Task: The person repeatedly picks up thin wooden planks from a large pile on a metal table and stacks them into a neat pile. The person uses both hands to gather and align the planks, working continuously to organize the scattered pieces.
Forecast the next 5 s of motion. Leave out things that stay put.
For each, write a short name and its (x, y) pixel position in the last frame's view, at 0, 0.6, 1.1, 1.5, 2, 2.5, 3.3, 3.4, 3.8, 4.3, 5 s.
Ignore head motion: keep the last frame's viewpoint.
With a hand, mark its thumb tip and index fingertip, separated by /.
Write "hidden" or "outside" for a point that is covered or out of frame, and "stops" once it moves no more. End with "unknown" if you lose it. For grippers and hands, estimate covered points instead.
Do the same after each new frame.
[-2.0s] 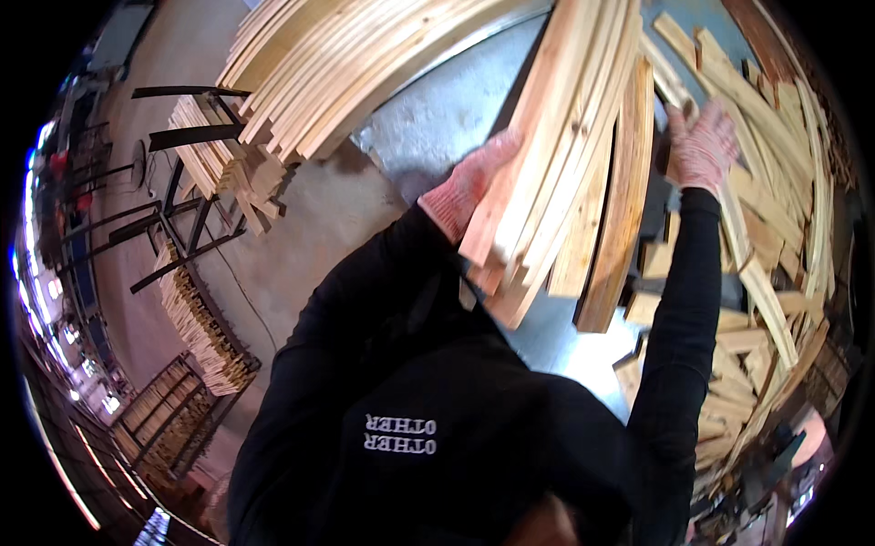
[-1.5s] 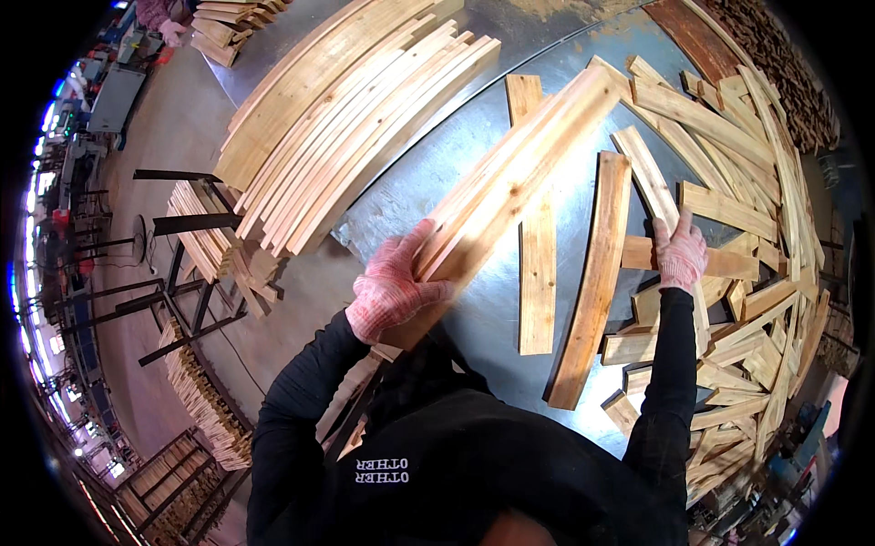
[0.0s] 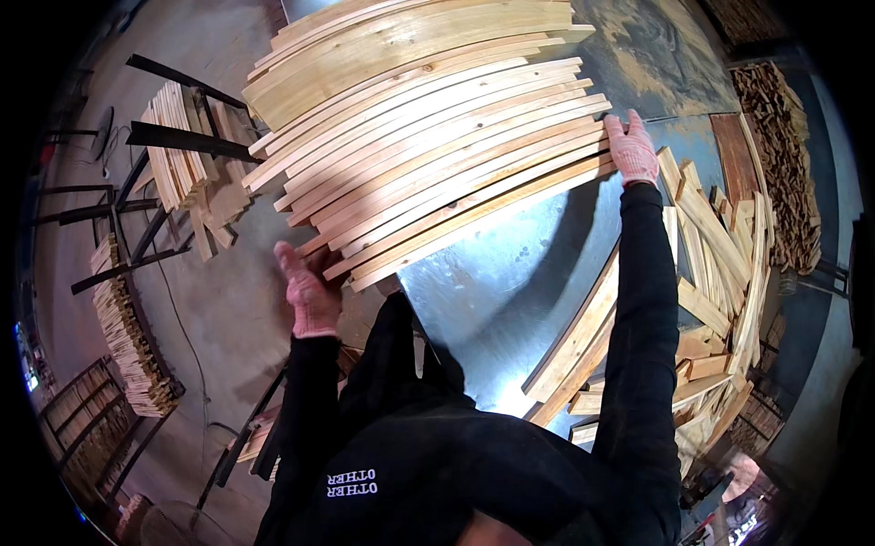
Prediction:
bundle of pale curved planks: (479, 218) (527, 203) stops
wide pale plank: hidden (226, 161) (445, 34) (508, 86) (508, 86) (508, 86) hidden hidden hidden hidden hidden
knotty yellow plank: (577, 325) (577, 325) (597, 277) (607, 277) (594, 248) (583, 295) (453, 53) hidden hidden hidden hidden
reddish brown plank: (577, 371) (577, 371) (577, 371) (577, 371) (577, 371) (577, 371) (577, 371) (577, 371) (605, 346) (582, 357) (590, 367)
pale curved plank: hidden (657, 301) (657, 301) (657, 301) (651, 273) (634, 292) (601, 311) (607, 306) (568, 279) (575, 301) (587, 306)
left hand: (337, 267)/(284, 247) (285, 157)/(315, 110) (393, 68)/(374, 14) (480, 123)/(465, 52) (530, 331)/(537, 286) (543, 324)/(550, 331) (406, 112)/(381, 67) (490, 211)/(485, 172) (541, 341)/(533, 341) (545, 376)/(539, 366) (562, 386)/(557, 369)
right hand: (605, 113)/(626, 109) (548, 267)/(592, 223) (530, 365)/(579, 359) (548, 362)/(583, 349) (629, 357)/(659, 347) (597, 379)/(620, 361) (544, 398)/(584, 394) (544, 393)/(570, 382) (535, 388)/(577, 392) (590, 405)/(616, 417) (630, 409)/(645, 414)

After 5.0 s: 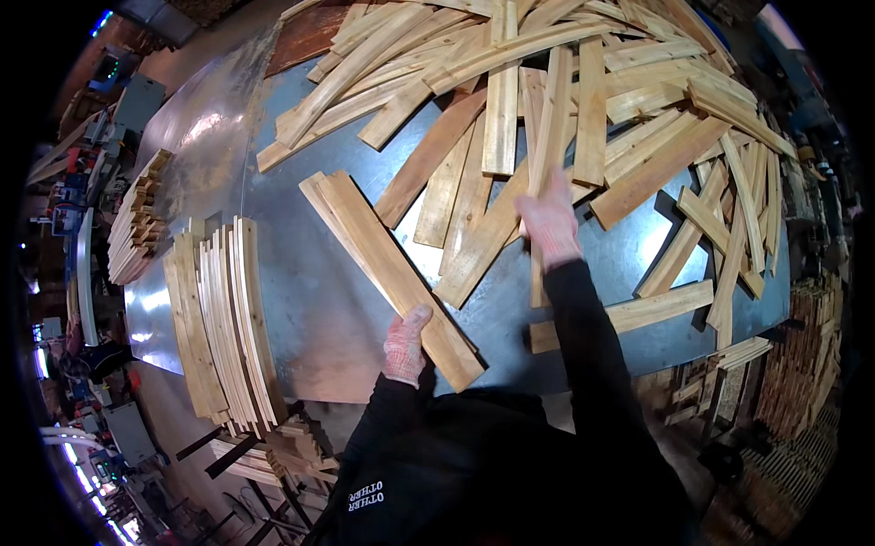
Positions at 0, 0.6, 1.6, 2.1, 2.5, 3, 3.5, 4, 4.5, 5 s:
reddish brown plank: (396, 280) (380, 256) hidden hidden hidden hidden hidden hidden hidden hidden
bundle of mixed curved planks: hidden (356, 256) (317, 268) (318, 263) (319, 267) (299, 264) (321, 252) (320, 267) (313, 300) (297, 304)
light tan curved plank: hidden hidden hidden (496, 91) (472, 33) (352, 186) (356, 227) (329, 253) hidden hidden
reddish curved plank: hidden hidden hidden hidden hidden (347, 159) (396, 284) (361, 268) hidden hidden
left hand: (426, 308)/(422, 301) (395, 320)/(395, 310) (366, 336)/(311, 330) (364, 348)/(309, 336) (366, 345)/(312, 335) (325, 312)/(287, 299) (364, 317)/(310, 299) (357, 326)/(303, 311) (307, 347)/(325, 323) (315, 366)/(317, 348)
right hand: (519, 209)/(552, 177) (476, 136)/(457, 113) (425, 178)/(409, 140) (478, 72)/(511, 43) (461, 31)/outside (343, 164)/(342, 181) (348, 228)/(377, 212) (317, 208)/(338, 196) (344, 281)/(342, 286) (326, 342)/(334, 310)

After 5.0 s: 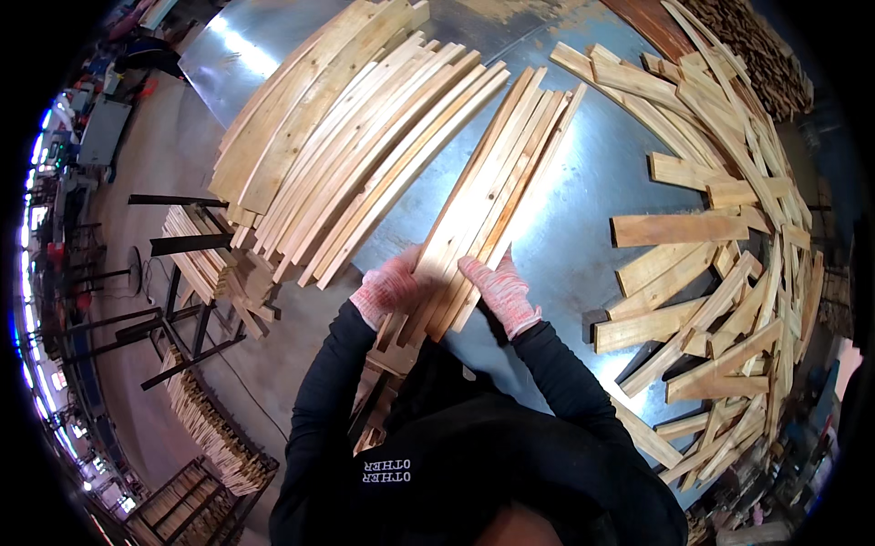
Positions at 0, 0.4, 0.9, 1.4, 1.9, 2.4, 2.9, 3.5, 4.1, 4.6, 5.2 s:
bundle of mixed curved planks: (485, 205) (439, 171) (424, 162) (424, 162) (424, 162) (424, 162) (424, 162) (424, 162) (424, 162) hidden hidden
long tan curved plank: hidden (290, 169) (376, 307) (541, 241) (432, 145) (321, 86) (347, 100) stops
pair of thin curved planks: hidden (467, 171) (701, 233) (562, 254) (538, 233) (447, 189) (446, 173) (446, 173) (446, 173) hidden hidden
bunch of tan and brown planks: hidden hidden hidden hidden hidden hidden (721, 161) (580, 222) (586, 218) (571, 220) (574, 219)
left hand: (437, 274)/(443, 252) (290, 348)/(299, 319) (334, 274)/(363, 248) (575, 268)/(536, 219) (440, 187)/(407, 137) (305, 129)/(290, 104) (498, 238)/(489, 196) (589, 241)/(584, 244) (590, 242)/(583, 235) (579, 239)/(574, 235) (578, 261)/(574, 245)
right hand: (462, 259)/(484, 234) (419, 247)/(419, 224) (650, 310)/(659, 287) (528, 320)/(529, 296) (507, 301)/(516, 285) (409, 257)/(416, 236) (642, 147)/(685, 166) (716, 162)/(741, 206) (580, 307)/(614, 261) (650, 210)/(646, 187) (689, 148)/(695, 121)

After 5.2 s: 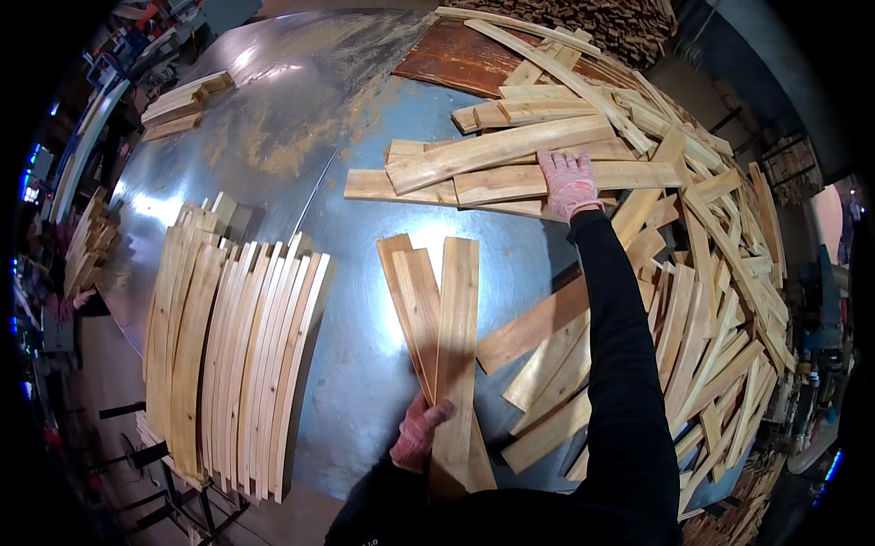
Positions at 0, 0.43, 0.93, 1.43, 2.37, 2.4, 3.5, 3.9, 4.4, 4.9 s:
bunch of tan and brown planks: (440, 355) (448, 347) (436, 343) (414, 362) (382, 344) (382, 345) (382, 345) (392, 365) stops
smooth pale curved plank: hidden hidden hidden hidden hidden hidden (483, 268) (364, 159) (294, 119) (280, 139)
long brown curved plank: hidden hidden hidden hidden hidden hidden (665, 269) (665, 269) (481, 198) (499, 188)
left hand: (449, 406)/(450, 381) (449, 390)/(447, 357) (435, 391)/(437, 363) (408, 378)/(400, 354) (397, 418)/(344, 374) (396, 418)/(342, 375) (382, 448)/(329, 420) (386, 317)/(355, 284) (289, 170)/(269, 155) (385, 232)/(385, 214)
right hand: (549, 190)/(544, 154) (436, 345)/(462, 300) (505, 157)/(490, 125) (519, 359)/(558, 319) (693, 321)/(718, 289) (689, 321)/(715, 290) (482, 415)/(485, 384) (376, 294)/(381, 249) (567, 260)/(566, 218) (598, 283)/(581, 281)

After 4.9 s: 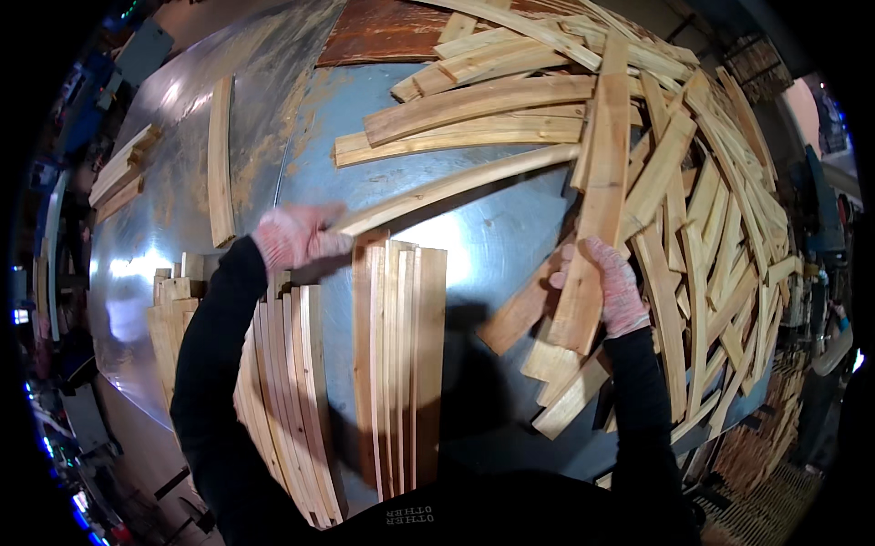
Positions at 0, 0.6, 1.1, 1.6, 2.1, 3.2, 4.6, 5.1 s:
row of stacked curved planks: (260, 389) (260, 389) (260, 389) (260, 389) (260, 389) (193, 384) (175, 370) (175, 370)
bunch of tan and brown planks: (399, 362) (398, 353) (426, 359) (421, 391) (376, 395) (235, 386) (213, 374) (213, 374)
long brown curved plank: (458, 184) (497, 399) (461, 418) hidden hidden hidden hidden hidden
orange-brown plank: (602, 198) (531, 297) (455, 342) hidden hidden hidden hidden hidden
left hand: (351, 248)/(347, 225) (420, 452)/(374, 444) (461, 452)/(395, 438) (409, 467)/(423, 432) (315, 486)/(304, 482) (226, 484)/(219, 483) (249, 437)/(222, 423) (416, 418)/(395, 379)
right hand: (592, 240)/(573, 239) (494, 410)/(490, 402) (446, 456)/(452, 417) (467, 445)/(446, 428) (396, 475)/(420, 417) (220, 354)/(219, 333) (414, 196)/(414, 157) (488, 235)/(487, 184)

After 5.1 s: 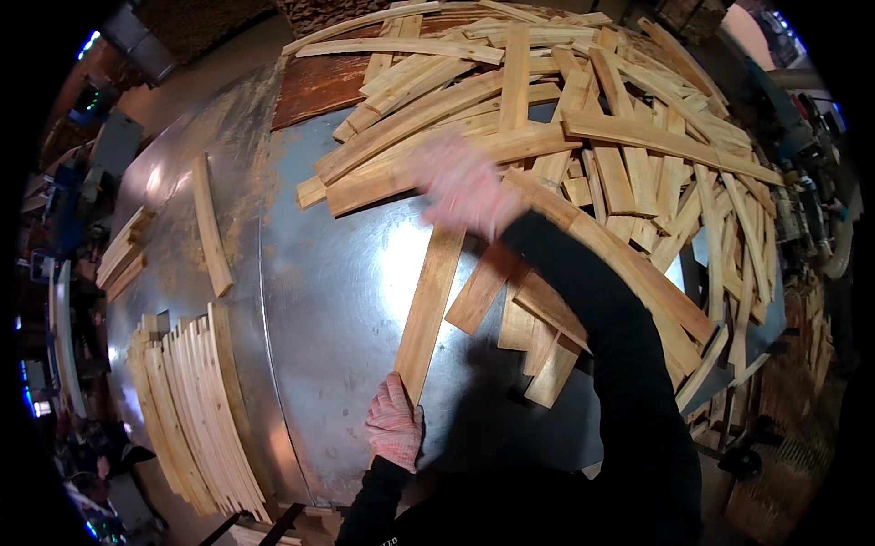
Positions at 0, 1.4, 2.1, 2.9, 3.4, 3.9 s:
golden tan plank: (429, 307) (396, 335) (426, 366) hidden hidden hidden
broad brown plank: hidden (407, 386) (365, 410) (383, 370) (380, 323) (404, 378)
tan curved plank: hidden (467, 193) (445, 343) (338, 373) (420, 363) (403, 379)
few reddish curved planks: hidden (588, 361) (588, 361) (588, 361) (588, 361) (581, 308)
left hand: (419, 412)/(390, 377) (413, 385)/(417, 373) (327, 403)/(365, 389) (372, 386)/(386, 376) (414, 363)/(414, 354) (394, 371)/(393, 361)
right hand: (435, 229)/(423, 187) (506, 262)/(518, 214) (472, 408)/(469, 392) (451, 448)/(451, 396) (473, 442)/(485, 393) (629, 367)/(633, 333)

